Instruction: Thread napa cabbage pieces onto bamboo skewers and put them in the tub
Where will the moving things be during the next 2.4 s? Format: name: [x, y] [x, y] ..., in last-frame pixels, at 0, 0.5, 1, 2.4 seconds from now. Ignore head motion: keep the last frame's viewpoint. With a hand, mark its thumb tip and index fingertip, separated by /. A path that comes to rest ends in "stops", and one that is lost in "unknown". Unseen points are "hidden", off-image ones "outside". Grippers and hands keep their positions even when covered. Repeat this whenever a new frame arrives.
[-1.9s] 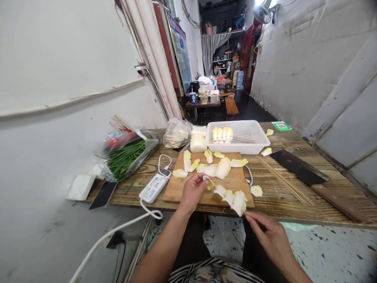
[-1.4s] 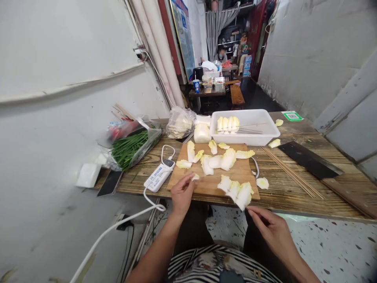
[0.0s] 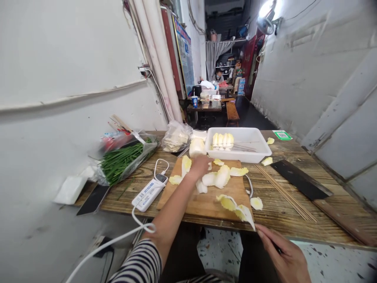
bamboo skewer with small cabbage pieces: [237, 209] [238, 202] [233, 217] [235, 242]
small napa cabbage piece: [223, 200] [226, 193] [218, 210] [218, 236]
short yellow-tipped cabbage leaf: [209, 164] [206, 157] [205, 215] [204, 226]
left hand: [210, 165]/[213, 164] [205, 159]/[207, 157] [205, 208]/[207, 205] [202, 227]/[207, 225]
right hand: [261, 235]/[254, 225] [263, 230]/[258, 220] [261, 247]/[251, 235] [271, 277]/[255, 257]

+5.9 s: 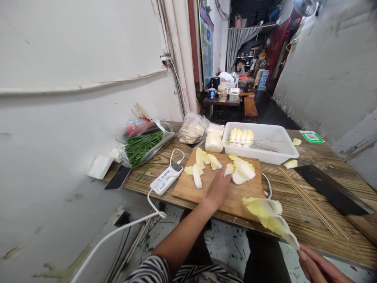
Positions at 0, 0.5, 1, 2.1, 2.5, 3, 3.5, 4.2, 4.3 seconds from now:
bamboo skewer with large cabbage leaves: hidden hidden [268, 219] [256, 220] [254, 222] [256, 224] [254, 230] [262, 226] [260, 226]
narrow white-stemmed cabbage leaf: [197, 176] [197, 176] [200, 176] [220, 208] [227, 204] [228, 208] [232, 205] [217, 200] [218, 199]
left hand: [228, 180]/[233, 176] [217, 172]/[220, 164] [194, 185]/[204, 178] [225, 191]/[227, 185] [232, 198]/[235, 187] [233, 202]/[229, 184] [235, 207]/[235, 200] [210, 189]/[215, 178] [210, 188]/[216, 179]

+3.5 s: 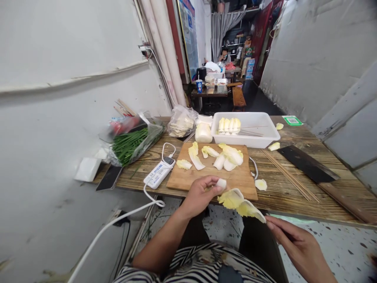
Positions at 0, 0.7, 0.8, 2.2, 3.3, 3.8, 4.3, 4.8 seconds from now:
bamboo skewer with large cabbage leaves: [242, 204] [249, 200] [247, 201] [244, 200] [246, 206] [245, 206] [248, 210] [244, 205]
narrow white-stemmed cabbage leaf: [220, 185] [207, 183] [208, 182] [231, 189] [236, 197] [233, 195] [231, 198] [235, 196]
left hand: [223, 187]/[224, 182] [201, 174]/[204, 165] [201, 174]/[205, 165] [236, 191]/[237, 183] [244, 199]/[244, 198] [242, 194]/[241, 198] [241, 194]/[238, 198] [245, 194]/[243, 197]
right hand: [269, 225]/[262, 219] [276, 224]/[270, 217] [274, 224]/[268, 217] [263, 213]/[256, 207] [250, 209]/[242, 198] [252, 208]/[241, 199] [259, 208]/[259, 223] [249, 200]/[246, 190]

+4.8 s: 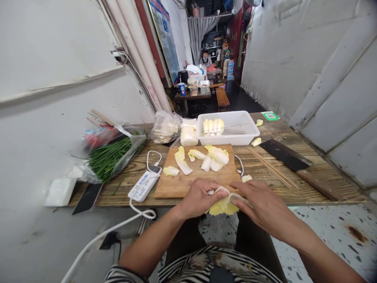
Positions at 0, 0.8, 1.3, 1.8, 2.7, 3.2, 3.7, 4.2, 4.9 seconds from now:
bamboo skewer with large cabbage leaves: [230, 204] [232, 212] [227, 209] [236, 221] [229, 214] [234, 232] [234, 243] [236, 255] [241, 222]
narrow white-stemmed cabbage leaf: [219, 198] [221, 204] [220, 202] [220, 205] [214, 208] [213, 221] [212, 229] [211, 237] [195, 193]
left hand: [228, 194]/[228, 197] [231, 200]/[231, 206] [230, 201]/[231, 204] [224, 210]/[231, 209] [222, 204]/[225, 204] [222, 219]/[225, 220] [223, 228]/[225, 227] [222, 237]/[223, 234] [198, 197]/[202, 177]
right hand: [234, 199]/[231, 189] [233, 203]/[240, 213] [230, 200]/[232, 206] [230, 215]/[235, 218] [234, 215]/[226, 195] [256, 237]/[241, 233] [256, 249]/[236, 229] [262, 270]/[240, 244] [264, 243]/[254, 218]

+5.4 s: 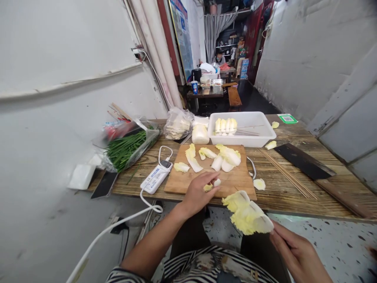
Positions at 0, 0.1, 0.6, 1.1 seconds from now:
narrow white-stemmed cabbage leaf: [213, 185] [213, 185] [211, 177] [216, 184]
left hand: [219, 187]/[223, 175] [219, 186]/[221, 181] [216, 178]/[216, 176] [218, 178]/[221, 172]

